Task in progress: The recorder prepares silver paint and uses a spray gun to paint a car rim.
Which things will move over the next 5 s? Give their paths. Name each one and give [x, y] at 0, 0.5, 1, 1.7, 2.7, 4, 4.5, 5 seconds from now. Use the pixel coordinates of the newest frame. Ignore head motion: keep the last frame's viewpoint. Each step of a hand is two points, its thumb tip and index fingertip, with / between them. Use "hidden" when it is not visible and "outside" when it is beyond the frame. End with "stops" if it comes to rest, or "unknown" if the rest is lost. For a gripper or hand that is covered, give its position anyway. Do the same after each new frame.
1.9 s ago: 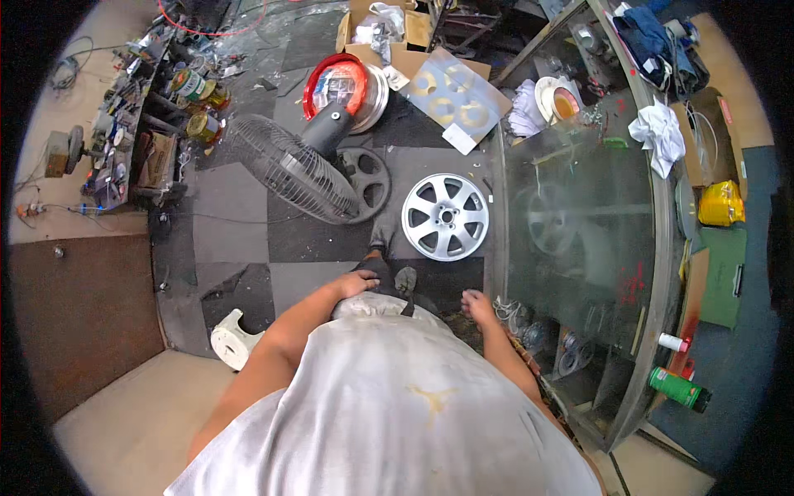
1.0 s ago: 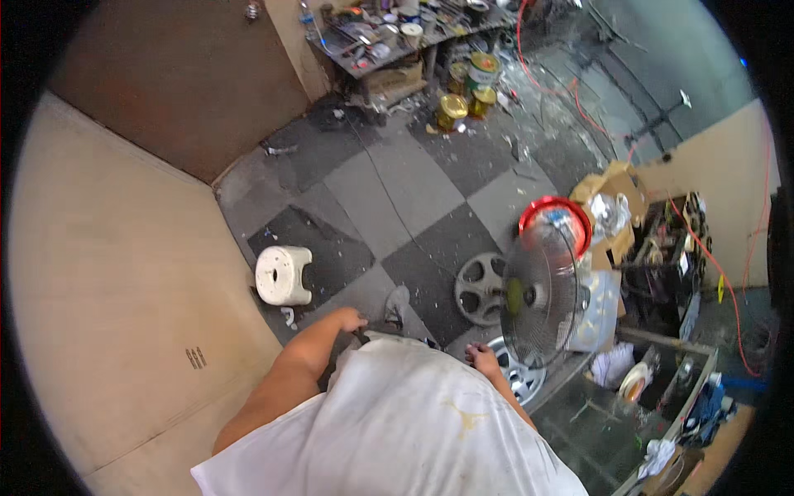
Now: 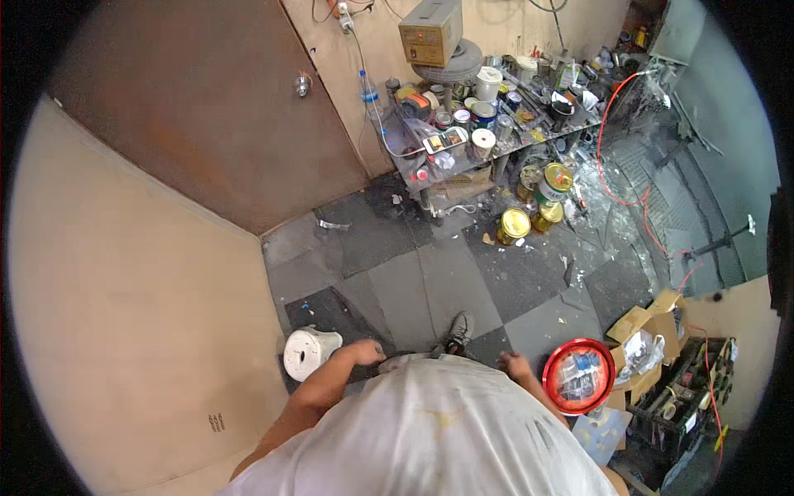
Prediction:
right hand: [492, 353]/[493, 356] [503, 354]/[504, 352] [474, 357]/[478, 358] [433, 352]/[437, 354] [457, 332]/[461, 336] [412, 256]/[413, 252] [396, 255]/[397, 251] [400, 253]/[400, 250]

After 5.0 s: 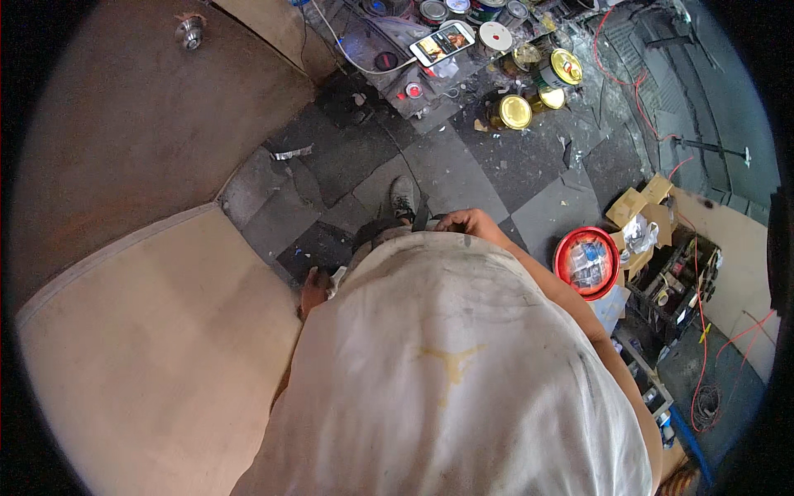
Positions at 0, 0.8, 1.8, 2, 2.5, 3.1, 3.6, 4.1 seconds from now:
left hand: [320, 241]/[323, 244] [421, 237]/[409, 226] [425, 239]/[421, 221] [433, 232]/[424, 221] [454, 239]/[438, 233] [462, 245]/[454, 231] [454, 250]/[439, 231] [448, 249]/[441, 230]
right hand: [443, 241]/[440, 234] [448, 233]/[449, 232] [435, 190]/[444, 209] [447, 191]/[453, 210] [460, 208]/[467, 223] [495, 217]/[497, 227] [465, 248]/[465, 250] [456, 248]/[452, 254]

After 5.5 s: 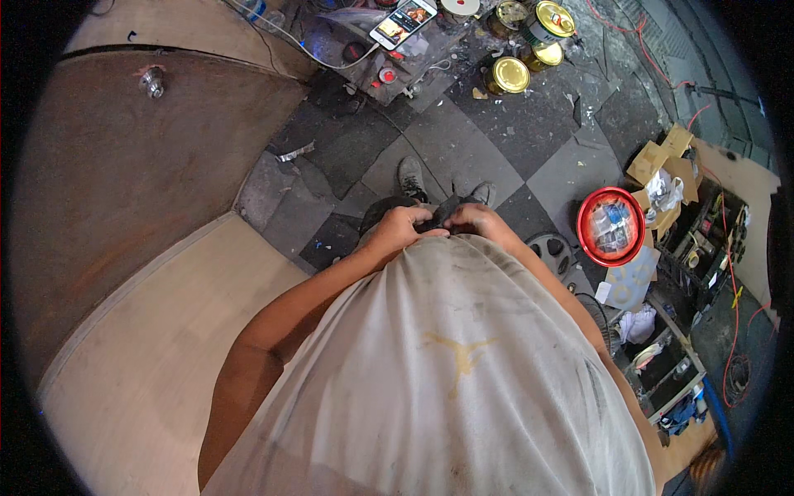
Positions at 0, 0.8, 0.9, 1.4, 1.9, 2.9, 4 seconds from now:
left hand: [444, 236]/[432, 220] [453, 240]/[447, 229] [452, 239]/[446, 228] [448, 238]/[444, 229] [449, 215]/[451, 224] [467, 219]/[462, 224] [467, 229]/[470, 216]
right hand: [447, 217]/[447, 225] [485, 204]/[482, 218] [481, 203]/[479, 217] [467, 211]/[470, 233] [482, 212]/[486, 225] [503, 205]/[502, 206] [476, 228]/[478, 223]

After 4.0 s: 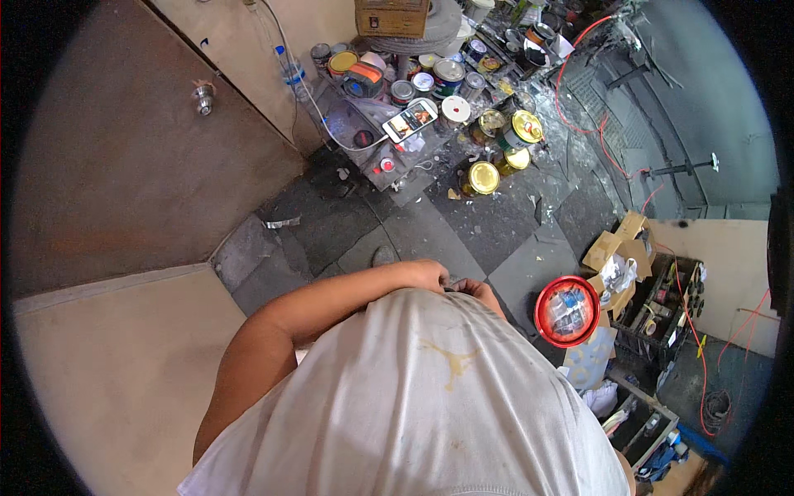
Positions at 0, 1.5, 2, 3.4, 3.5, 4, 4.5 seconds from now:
left hand: [443, 295]/[445, 287] [448, 298]/[448, 287] [466, 299]/[470, 291] [434, 258]/[436, 261] [421, 255]/[421, 255] [241, 286]/[274, 299] outside/[696, 69]
right hand: [451, 295]/[452, 292] [456, 293]/[462, 288] [488, 306]/[488, 295] [405, 217]/[411, 221] [422, 224]/[427, 222] [428, 238]/[423, 227] [474, 225]/[475, 225]

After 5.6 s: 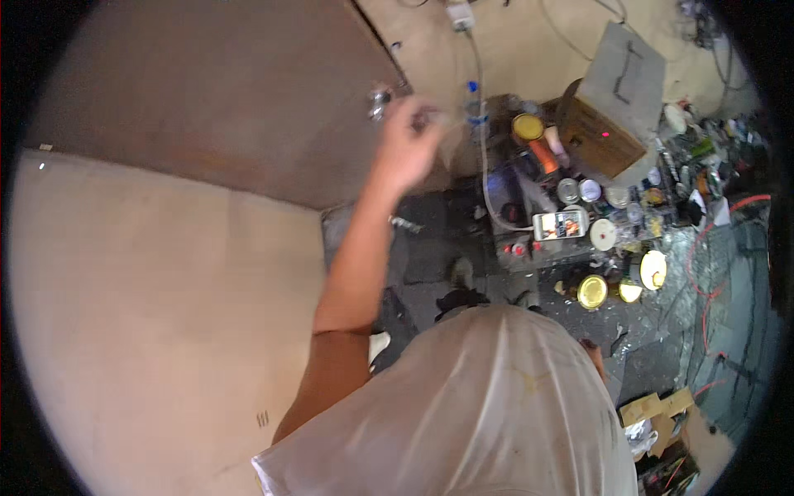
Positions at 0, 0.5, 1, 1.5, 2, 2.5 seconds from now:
brown door with a metal knob: [230, 87] [235, 89] [216, 212] [201, 293] stops
left hand: [444, 129]/[434, 109] [388, 123]/[376, 111] [375, 281]/[347, 265] [424, 331]/[416, 327] [387, 300]/[387, 300] [350, 269]/[353, 270]
right hand: [581, 340]/[579, 341] [578, 347]/[577, 349] [592, 326]/[590, 326] [520, 291]/[522, 287] [430, 232]/[441, 229] [362, 193]/[366, 187]

